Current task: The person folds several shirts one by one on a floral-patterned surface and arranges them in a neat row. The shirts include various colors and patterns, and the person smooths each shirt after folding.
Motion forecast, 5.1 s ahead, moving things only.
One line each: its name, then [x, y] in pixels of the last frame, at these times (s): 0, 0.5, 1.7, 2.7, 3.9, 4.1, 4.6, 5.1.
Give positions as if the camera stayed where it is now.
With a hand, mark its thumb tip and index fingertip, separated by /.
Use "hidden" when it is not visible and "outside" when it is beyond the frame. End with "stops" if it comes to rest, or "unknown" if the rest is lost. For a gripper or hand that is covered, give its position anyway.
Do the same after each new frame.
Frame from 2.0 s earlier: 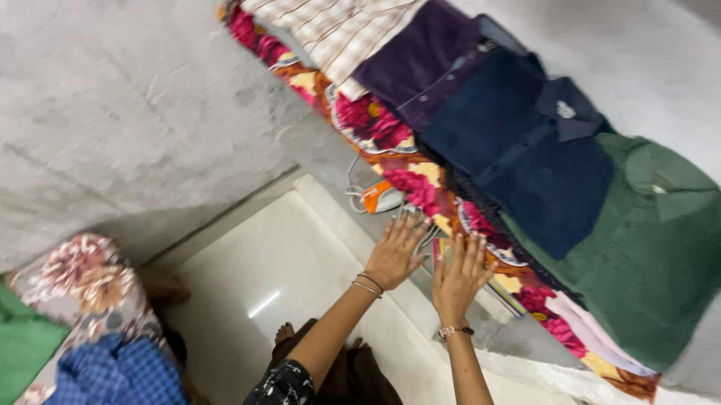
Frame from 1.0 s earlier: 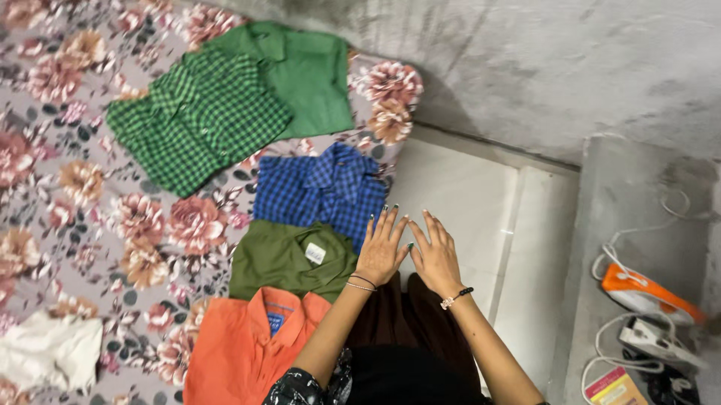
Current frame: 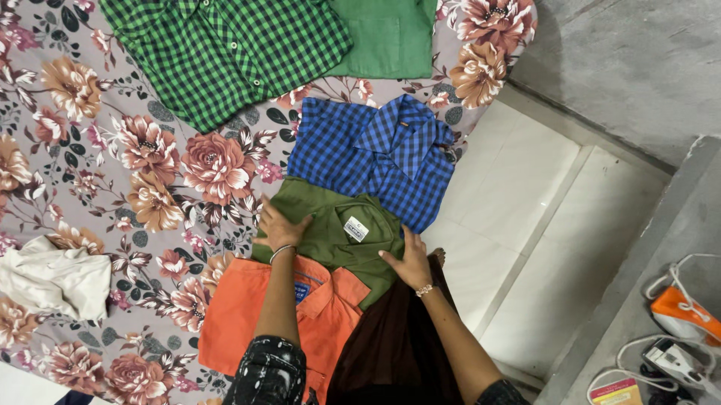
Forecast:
olive green shirt: [327, 239] [339, 239] [468, 263] outside outside outside outside outside
left hand: [312, 220]/[263, 195] [327, 250]/[322, 236] [457, 247]/[454, 225] outside outside outside outside outside
right hand: [381, 254]/[405, 224] [373, 257]/[379, 240] [523, 300]/[519, 282] outside outside outside outside outside

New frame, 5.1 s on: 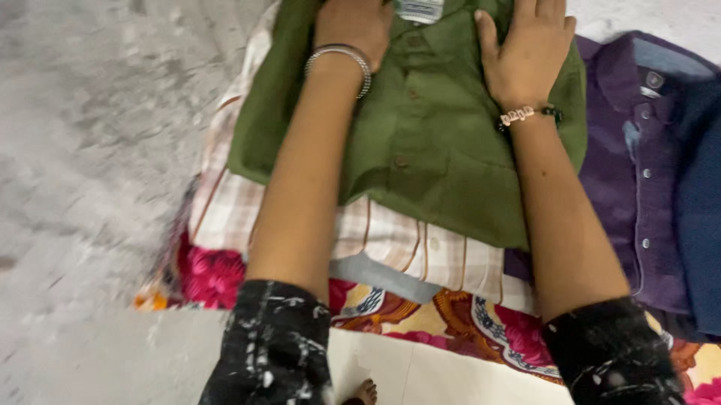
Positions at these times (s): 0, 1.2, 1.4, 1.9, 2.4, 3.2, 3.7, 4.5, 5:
olive green shirt: [419, 124] [397, 122] [395, 126] [396, 130] [398, 138] [395, 147] [393, 159] [374, 160] [371, 150]
left hand: [388, 11]/[382, 4] [317, 25]/outside [321, 28]/outside [324, 38]/outside [340, 40]/outside [363, 56]/[350, 7] [380, 80]/[373, 42] [397, 101]/[390, 72] [374, 140]/[375, 94]
right hand: [490, 18]/outside [533, 47]/[552, 21] [554, 21]/outside [448, 56]/outside [487, 44]/outside [461, 76]/[482, 30] [458, 88]/[474, 48] [480, 133]/[512, 88] [517, 229]/[543, 211]

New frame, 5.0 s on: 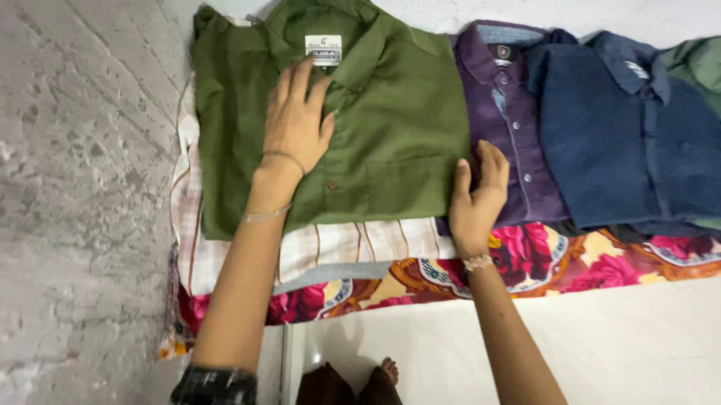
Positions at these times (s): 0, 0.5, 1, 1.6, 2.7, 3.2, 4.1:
olive green shirt: [336, 126] [335, 131] [321, 141] [301, 161] [320, 152] [331, 153] [313, 308]
left hand: [336, 118]/[329, 82] [292, 234]/[271, 193] [259, 250]/[257, 214] [236, 241]/[222, 200] [297, 150]/[286, 109] [268, 113]/[228, 81] [307, 224]/[276, 191]
right hand: [466, 163]/[484, 144] [462, 166]/[477, 154] [460, 164]/[472, 153] [404, 241]/[388, 208] [389, 167]/[393, 141] [379, 129]/[390, 96] [358, 217]/[356, 182]

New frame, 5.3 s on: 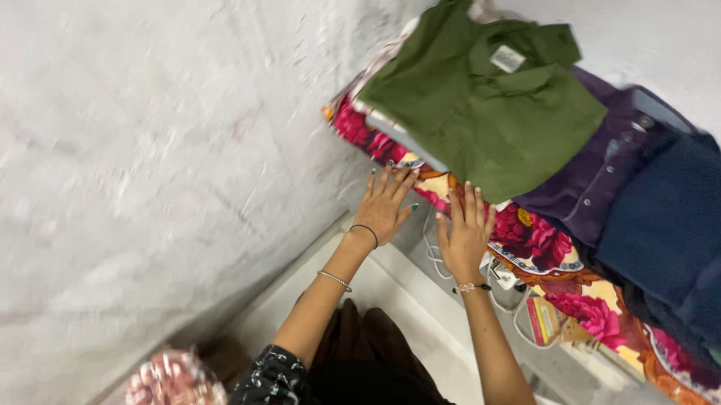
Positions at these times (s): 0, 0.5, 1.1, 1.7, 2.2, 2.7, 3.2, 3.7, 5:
blue checked shirt: hidden outside outside outside outside outside outside outside [523, 316]
left hand: [413, 209]/[414, 172] [333, 298]/[324, 263] outside outside outside outside outside outside [487, 296]/[495, 285]
right hand: [440, 217]/[453, 189] [343, 290]/[342, 264] outside outside outside outside outside outside [594, 345]/[592, 329]

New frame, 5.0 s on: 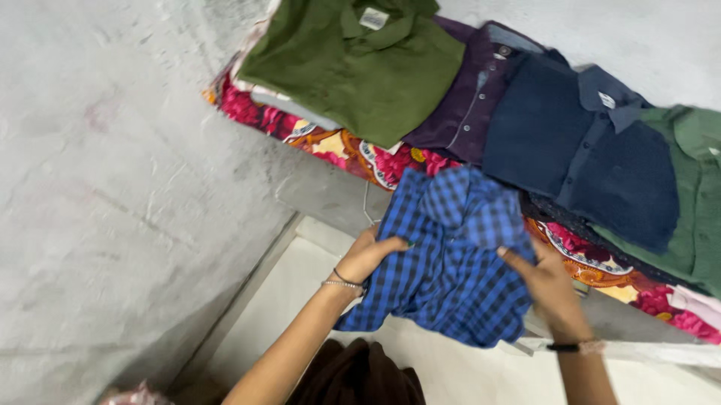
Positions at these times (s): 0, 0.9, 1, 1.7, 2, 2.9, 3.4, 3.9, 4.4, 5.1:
blue checked shirt: [445, 256] [554, 61] [562, 49] [590, 30] [592, 29] [596, 28] [600, 30] [580, 37] [567, 30] [547, 38]
left hand: [403, 244]/[410, 235] [508, 8]/[506, 17] outside/[511, 1] outside outside outside [578, 5]/outside [563, 36]/outside [565, 18]/outside [471, 58]/[456, 62]
right hand: [499, 255]/[495, 245] [633, 16]/[631, 8] outside outside outside outside outside outside outside [607, 65]/[633, 39]

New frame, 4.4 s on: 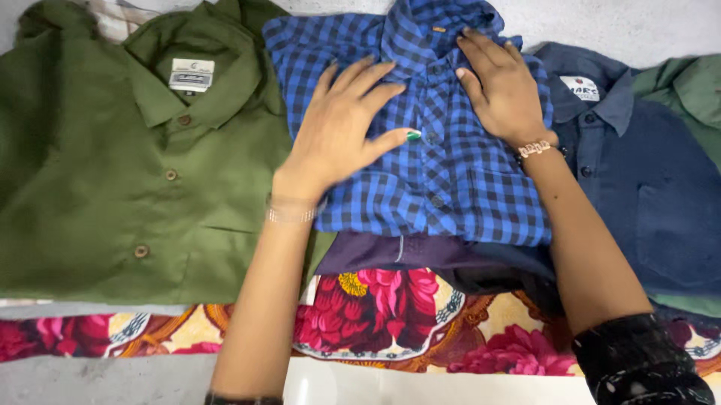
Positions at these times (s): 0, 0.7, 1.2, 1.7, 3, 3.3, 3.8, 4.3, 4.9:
blue checked shirt: [422, 133] [398, 174] [382, 194] [387, 210] [354, 219] [349, 230] [350, 247] stops
left hand: [408, 140]/[397, 85] [304, 214]/[286, 221] [284, 231]/[266, 234] [277, 246]/[269, 244] [262, 250]/[246, 241] [259, 253]/[250, 224] [279, 262]/[259, 227] [263, 256]/[246, 234] [292, 211]/[270, 178]
right hand: [458, 73]/[458, 38] [491, 168]/[510, 124] [472, 249]/[479, 225] [479, 266]/[482, 256] [461, 282]/[456, 274] [473, 281]/[464, 269] [383, 264]/[396, 233] [371, 269]/[380, 231] [390, 203]/[400, 175]

